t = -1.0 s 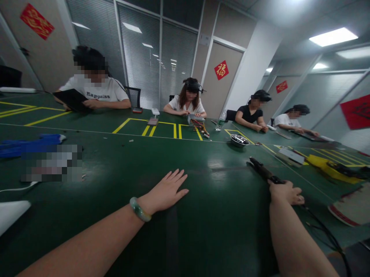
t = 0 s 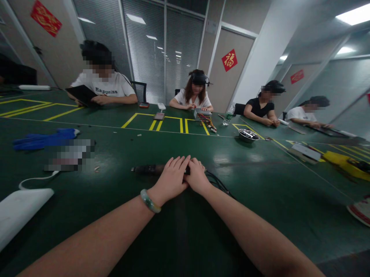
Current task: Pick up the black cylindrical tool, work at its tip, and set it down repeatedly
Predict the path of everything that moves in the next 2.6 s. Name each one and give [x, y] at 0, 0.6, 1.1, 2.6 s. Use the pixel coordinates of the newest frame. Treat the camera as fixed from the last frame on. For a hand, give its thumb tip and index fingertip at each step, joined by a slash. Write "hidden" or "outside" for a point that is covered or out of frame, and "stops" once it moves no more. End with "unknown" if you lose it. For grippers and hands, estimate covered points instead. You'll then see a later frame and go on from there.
left hand: [189, 179]/[192, 158] [193, 178]/[195, 169] [194, 184]/[192, 178] [194, 183]/[194, 179]
right hand: [184, 173]/[185, 163] [214, 183]/[213, 184] [207, 175]/[204, 175] [200, 181]/[198, 182]

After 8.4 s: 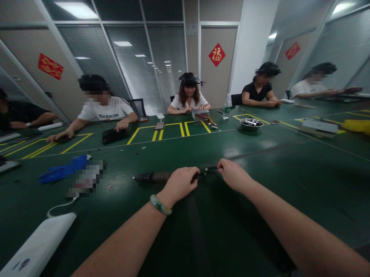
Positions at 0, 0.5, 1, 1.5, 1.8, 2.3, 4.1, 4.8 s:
black corded electric screwdriver: [166, 177] [166, 177] [167, 177] [167, 176] [166, 177] [165, 177] [286, 153] [286, 153]
left hand: [197, 180]/[199, 175] [197, 179]/[199, 177] [197, 179]/[200, 176] [197, 179]/[200, 176] [198, 179]/[200, 177] [197, 178]/[198, 177] [200, 184]/[200, 169] [196, 189]/[201, 171]
right hand: [219, 170]/[218, 170] [211, 177]/[210, 177] [206, 177]/[206, 177] [205, 178]/[205, 177] [205, 177]/[205, 177] [203, 175]/[202, 175] unknown

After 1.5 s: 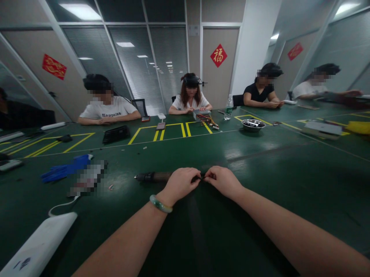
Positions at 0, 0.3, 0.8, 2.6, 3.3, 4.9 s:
black corded electric screwdriver: [168, 177] [168, 178] [167, 178] [290, 155] [290, 155] [263, 154]
left hand: [199, 180]/[201, 177] [200, 180]/[201, 178] [199, 179]/[199, 178] [202, 185]/[202, 170] [197, 190]/[203, 172] [202, 184]/[202, 167]

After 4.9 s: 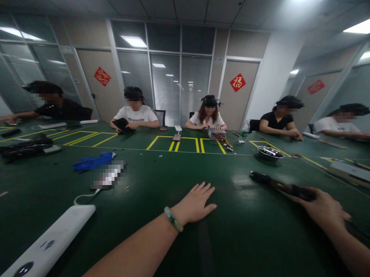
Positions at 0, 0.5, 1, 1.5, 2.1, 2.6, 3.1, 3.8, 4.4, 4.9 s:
black corded electric screwdriver: [282, 188] [183, 192] [180, 191] [186, 194] [190, 197] [193, 191] stops
left hand: [217, 207]/[217, 188] [215, 193]/[215, 174] [209, 197]/[210, 183] [213, 202]/[215, 192] [218, 208]/[217, 205] [218, 201]/[218, 195] stops
right hand: [293, 194]/[300, 188] [202, 187]/[200, 176] [233, 203]/[233, 201] [235, 189]/[236, 194] [239, 207]/[239, 207] [229, 204]/[228, 200] [233, 206]/[231, 206] [226, 200]/[224, 201] stops

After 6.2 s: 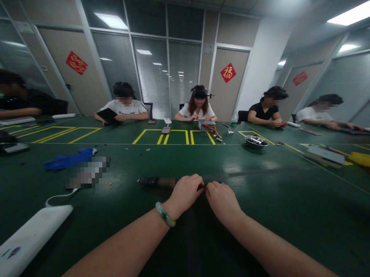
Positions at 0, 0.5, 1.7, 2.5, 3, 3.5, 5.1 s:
black corded electric screwdriver: [172, 184] [170, 184] hidden [309, 186] [309, 186] [309, 186] [164, 188]
left hand: [203, 190]/[202, 188] [202, 189]/[203, 186] [205, 193]/[204, 174] [204, 193]/[203, 178] [203, 201]/[209, 187] [206, 201]/[210, 185] [199, 192]/[206, 169]

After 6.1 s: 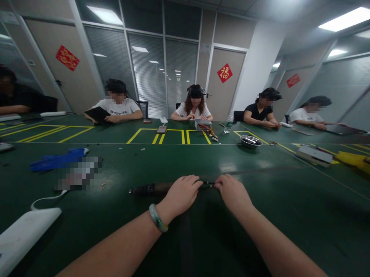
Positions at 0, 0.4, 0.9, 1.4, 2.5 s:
right hand: [218, 182]/[216, 184] [211, 182]/[211, 183] [212, 188]/[211, 188] [209, 188]/[209, 187] [207, 182]/[203, 183]

